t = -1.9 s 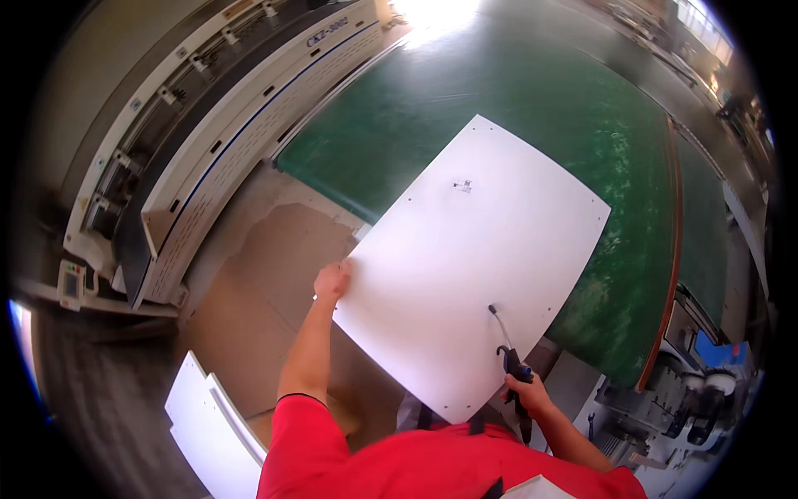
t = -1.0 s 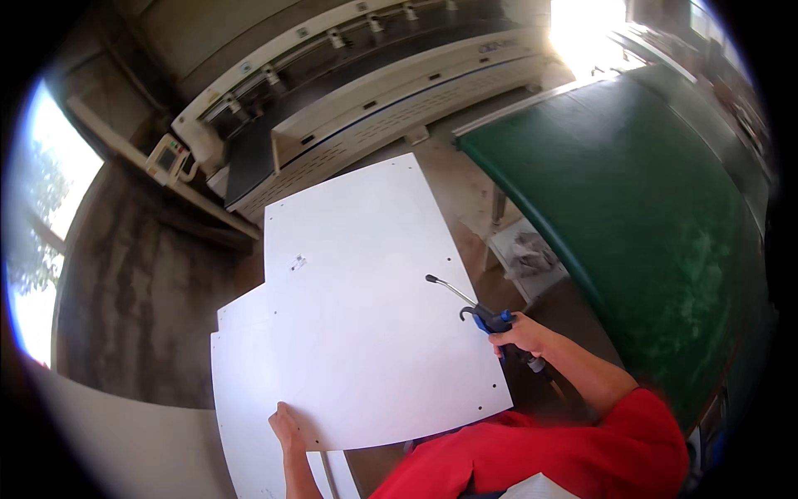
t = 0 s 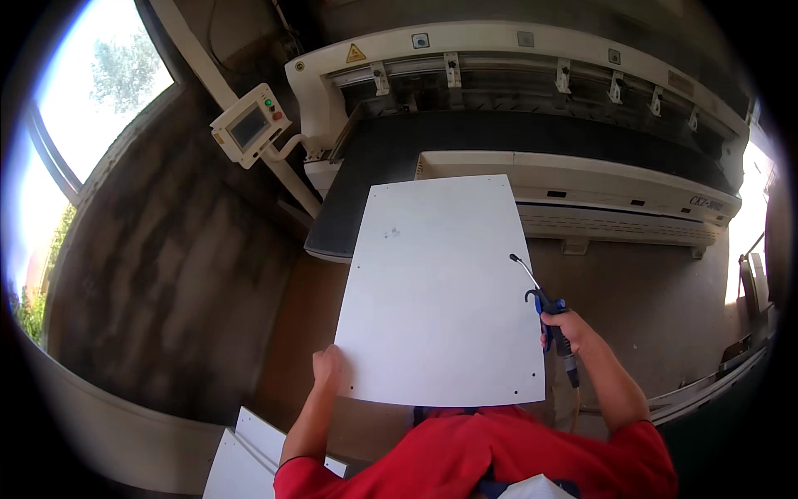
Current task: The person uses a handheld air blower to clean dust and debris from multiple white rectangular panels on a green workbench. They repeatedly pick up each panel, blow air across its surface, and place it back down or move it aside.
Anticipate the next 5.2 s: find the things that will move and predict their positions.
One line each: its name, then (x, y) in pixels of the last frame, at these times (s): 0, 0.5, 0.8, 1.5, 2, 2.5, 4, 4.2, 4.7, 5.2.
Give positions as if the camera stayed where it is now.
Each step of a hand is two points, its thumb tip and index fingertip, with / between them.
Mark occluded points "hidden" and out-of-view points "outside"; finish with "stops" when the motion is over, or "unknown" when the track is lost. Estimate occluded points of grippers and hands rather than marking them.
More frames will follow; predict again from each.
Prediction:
black and blue air blow gun: (549, 307) (504, 186) (500, 160) (487, 155) (467, 97) (447, 64) (492, 186) (454, 195) (359, 380) (306, 408)
white rectangular drilled panel: (439, 284) (431, 181) (426, 163) (425, 158) stops
white rectangular drilled panel: (237, 474) (237, 474) (237, 474) (237, 474) (237, 474) (237, 474) (237, 474) (237, 474) outside outside
left hand: (334, 349)/(337, 361) (358, 224)/(357, 233) (405, 214)/(397, 198) (434, 216)/(443, 191) (431, 215)/(441, 192) (432, 212)/(442, 189) (393, 377)/(405, 383) (353, 495)/outside outside outside
right hand: (541, 314)/(542, 322) (497, 185)/(501, 193) (495, 160)/(496, 168) (480, 156)/(482, 163) (459, 98)/(468, 109) (442, 68)/(447, 79) (482, 183)/(486, 190) (444, 198)/(447, 207) (367, 388)/(373, 385) (298, 412)/(322, 407)

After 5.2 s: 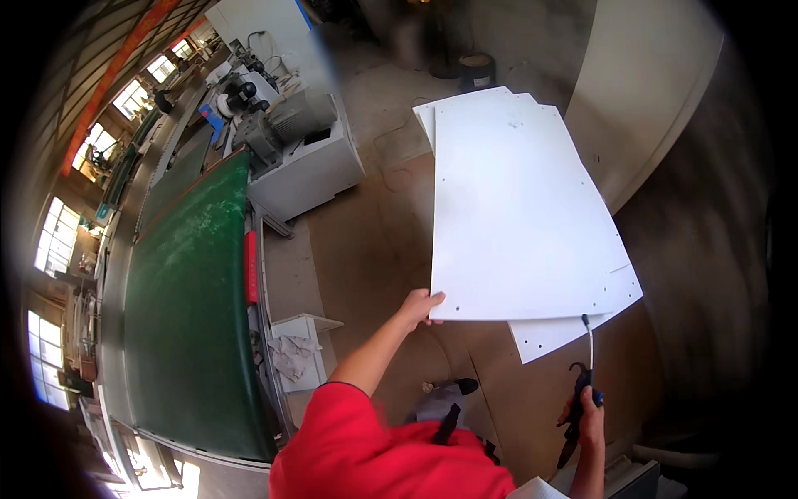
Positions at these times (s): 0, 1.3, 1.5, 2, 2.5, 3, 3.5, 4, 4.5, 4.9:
black and blue air blow gun: (585, 392) outside outside outside outside outside outside hidden outside outside
white rectangular drilled panel: (517, 218) outside outside outside outside outside outside outside outside outside
left hand: (441, 293)/(441, 302) (564, 484)/(551, 482) outside outside outside outside outside outside outside outside
right hand: (589, 386)/(572, 401) outside outside outside outside outside outside unknown

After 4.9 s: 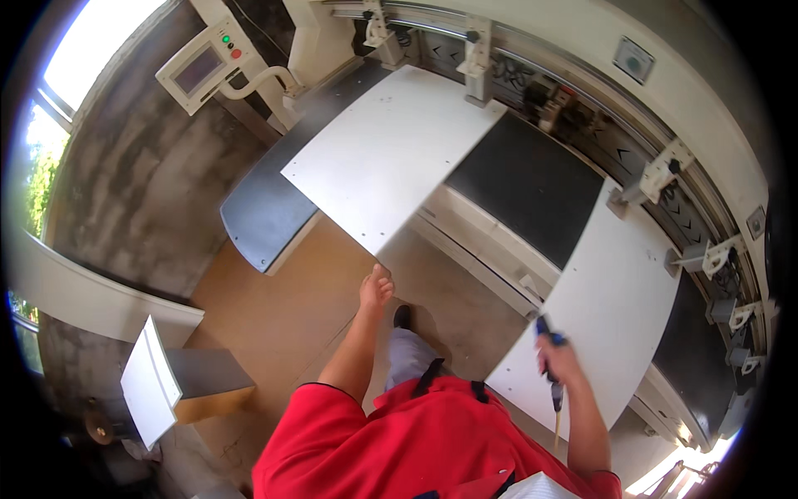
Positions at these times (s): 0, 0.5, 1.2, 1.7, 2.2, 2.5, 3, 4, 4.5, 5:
black and blue air blow gun: (547, 337) (462, 237) (461, 261) (456, 326) (465, 261) (437, 251) (435, 231) (447, 165) (429, 21) (432, 280)
white rectangular drilled panel: (393, 150) (357, 176) (329, 231) (385, 216) (376, 196) (367, 168) (374, 147) (375, 133) (379, 136) (380, 140)
left hand: (382, 266)/(387, 275) (336, 280)/(343, 284) (299, 295)/(309, 294) (345, 293)/(352, 311) (298, 212)/(290, 224) (318, 259)/(336, 226) (314, 229)/(347, 205) (322, 220)/(352, 192) stops
right hand: (538, 341)/(541, 356) (460, 230)/(468, 248) (447, 270)/(457, 268) (447, 330)/(454, 327) (448, 263)/(455, 267) (420, 252)/(427, 257) (419, 230)/(428, 237) (438, 156)/(439, 175) (418, 21)/(424, 39) (427, 276)/(422, 292)

